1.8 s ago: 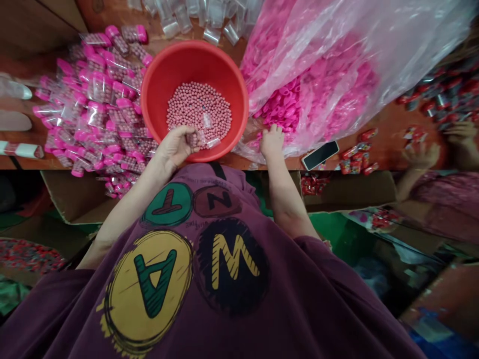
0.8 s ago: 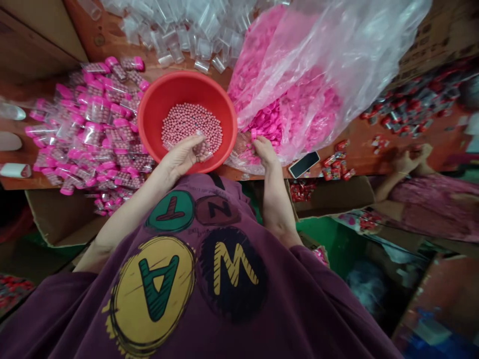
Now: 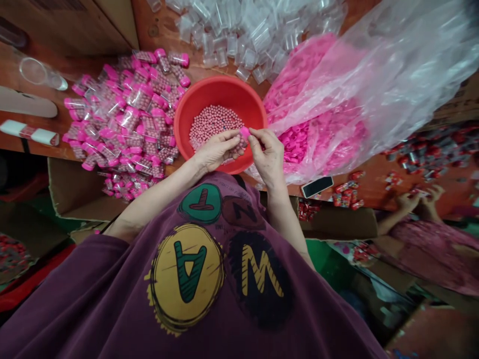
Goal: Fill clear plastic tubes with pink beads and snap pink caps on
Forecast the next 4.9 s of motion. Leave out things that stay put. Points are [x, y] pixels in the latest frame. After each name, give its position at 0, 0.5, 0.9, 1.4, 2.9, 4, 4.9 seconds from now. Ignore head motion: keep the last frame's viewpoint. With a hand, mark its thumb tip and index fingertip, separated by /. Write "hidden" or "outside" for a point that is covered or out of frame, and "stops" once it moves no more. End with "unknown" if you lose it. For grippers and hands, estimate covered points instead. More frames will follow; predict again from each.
clear plastic tube: [237, 145] [240, 146] [238, 147] [236, 149] [236, 154] [176, 123] hidden
pink cap: [245, 133] [248, 138] [247, 141] [245, 143] [241, 144] [181, 113] hidden
left hand: [246, 136]/[245, 134] [249, 136]/[250, 135] [250, 146]/[250, 139] [251, 145]/[248, 143] [244, 148]/[241, 147] [179, 112]/[180, 114] [176, 122]/[173, 117]
right hand: [249, 136]/[244, 131] [253, 144]/[244, 135] [253, 148]/[244, 139] [249, 150]/[238, 144] [230, 158]/[238, 136] [226, 141]/[221, 139] [201, 138]/[198, 129]

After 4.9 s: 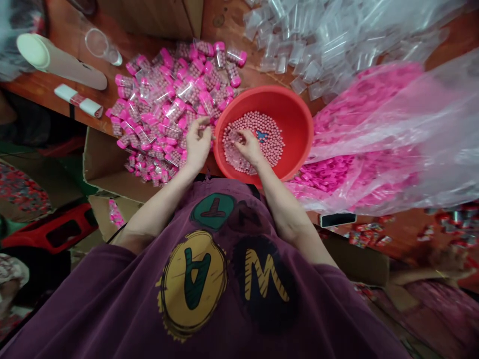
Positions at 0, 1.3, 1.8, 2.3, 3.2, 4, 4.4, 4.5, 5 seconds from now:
clear plastic tube: [237, 137] [254, 134] [238, 138] [262, 148] [264, 157] [250, 155] [256, 163] [258, 162] [272, 158]
left hand: [218, 124]/[216, 118] [218, 143]/[222, 140] [233, 146]/[232, 135] [257, 152]/[265, 145] [277, 140]/[270, 155] [263, 143]/[256, 151] [267, 155]/[262, 159] [268, 154]/[263, 158] [278, 147]/[285, 152]
right hand: [233, 142]/[233, 131] [261, 133]/[256, 132] [236, 143]/[240, 134] [272, 146]/[267, 135] [271, 160]/[269, 155] [320, 170]/[318, 167] [301, 177]/[299, 171] [299, 172]/[299, 166] [325, 167]/[318, 157]

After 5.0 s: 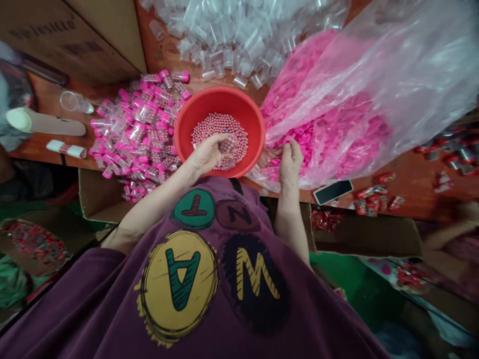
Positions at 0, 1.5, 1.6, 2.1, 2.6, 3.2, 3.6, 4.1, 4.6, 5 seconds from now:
pink cap: hidden [227, 136] [228, 136] [228, 136] [225, 141] [218, 139] hidden hidden hidden hidden
clear plastic tube: hidden hidden hidden hidden hidden hidden hidden [200, 146] [209, 147] [211, 143]
left hand: [226, 134]/[236, 137] [230, 136]/[229, 138] [230, 138]/[228, 137] [228, 139]/[228, 139] [230, 139]/[226, 146] [218, 137]/[217, 141] [178, 104]/[173, 99] [188, 152]/[195, 150] unknown
right hand: [283, 141]/[279, 135] [235, 144]/[231, 129] [237, 140]/[243, 121] [215, 156]/[225, 129] [217, 157]/[223, 140] [214, 155]/[220, 136] [231, 156]/[229, 152] [202, 150]/[205, 141] [209, 154]/[206, 145] [237, 127]/[234, 129]

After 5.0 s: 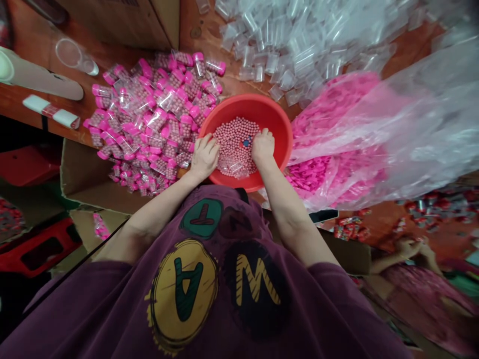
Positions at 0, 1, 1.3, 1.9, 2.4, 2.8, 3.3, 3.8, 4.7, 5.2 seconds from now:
clear plastic tube: [231, 150] [242, 143] [257, 152] [255, 163] [249, 166] [249, 168] [246, 170] [244, 173] [245, 173] [231, 168]
left hand: [216, 150]/[220, 146] [240, 139]/[242, 136] [255, 152]/[268, 144] [250, 162]/[263, 156] [245, 166]/[255, 164] [246, 169]/[254, 169] [243, 171]/[250, 168] [244, 173]/[248, 170] [246, 169]/[244, 169] [240, 158]/[236, 160]
right hand: [259, 138]/[252, 137] [237, 147]/[243, 135] [267, 155]/[261, 144] [258, 169]/[261, 159] [247, 174]/[255, 168] [248, 177]/[254, 171] [243, 179]/[252, 173] [240, 177]/[249, 173] [238, 177]/[244, 174] [251, 165]/[251, 165]

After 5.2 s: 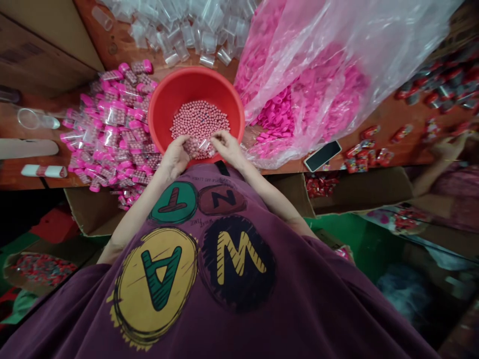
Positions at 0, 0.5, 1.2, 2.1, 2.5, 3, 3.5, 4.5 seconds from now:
clear plastic tube: [189, 147] [188, 130] [203, 124] [196, 132] [202, 135] [202, 141] hidden hidden
pink cap: hidden hidden [206, 111] [200, 120] [201, 123] [196, 132] hidden hidden
left hand: [192, 133]/[190, 137] [184, 121]/[189, 119] [213, 117]/[209, 113] [202, 121]/[201, 121] [203, 120]/[203, 123] [193, 128]/[192, 132] unknown

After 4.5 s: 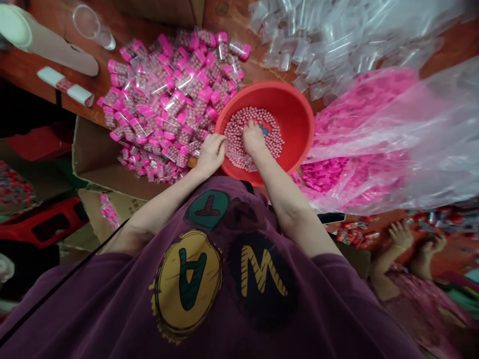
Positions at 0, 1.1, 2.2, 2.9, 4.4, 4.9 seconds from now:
clear plastic tube: hidden [256, 155] [265, 159] [272, 158] [268, 156] [266, 162]
pink cap: hidden hidden hidden [286, 150] [279, 150] [273, 154]
left hand: [223, 144]/[229, 143] [264, 147]/[262, 155] [276, 146]/[275, 156] [285, 158]/[288, 155] [280, 149]/[275, 153] [284, 153]/[274, 158]
right hand: [244, 132]/[240, 131] [266, 151]/[260, 146] [295, 172]/[291, 173] [299, 156]/[300, 148] [286, 155]/[278, 149] [276, 162]/[265, 157]

